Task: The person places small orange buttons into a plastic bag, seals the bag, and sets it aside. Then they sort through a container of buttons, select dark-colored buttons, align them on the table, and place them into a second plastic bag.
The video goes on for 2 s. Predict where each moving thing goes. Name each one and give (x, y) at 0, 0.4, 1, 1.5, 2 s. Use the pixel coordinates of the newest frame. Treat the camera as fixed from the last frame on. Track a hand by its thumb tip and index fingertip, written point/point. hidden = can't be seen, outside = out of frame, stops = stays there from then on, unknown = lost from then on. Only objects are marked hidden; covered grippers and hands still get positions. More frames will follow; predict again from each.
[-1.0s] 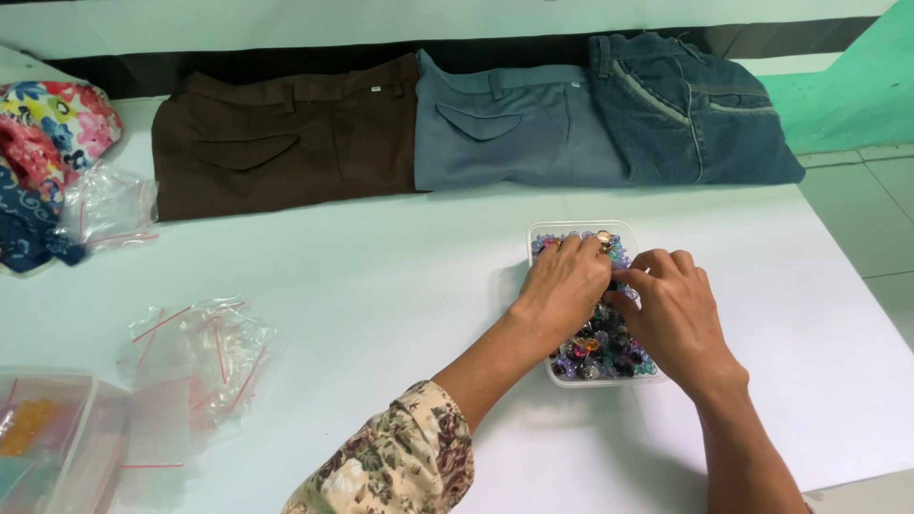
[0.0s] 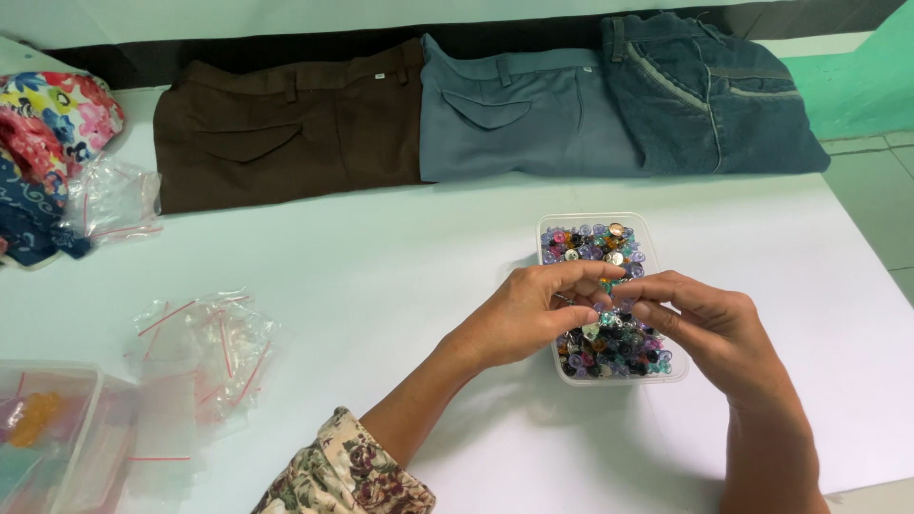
small translucent purple button: hidden (529, 307) (449, 324) (431, 313) (431, 313)
small translucent purple button: hidden (540, 315) (482, 317) (443, 318) (443, 318)
left hand: (591, 316)/(622, 273) (512, 325)/(545, 273) (420, 327)/(444, 289) (579, 242)/(586, 239) (576, 233)/(581, 230)
right hand: (638, 314)/(621, 295) (545, 330)/(530, 312) (450, 325)/(442, 325) (619, 245)/(613, 236) (609, 256)/(605, 245)

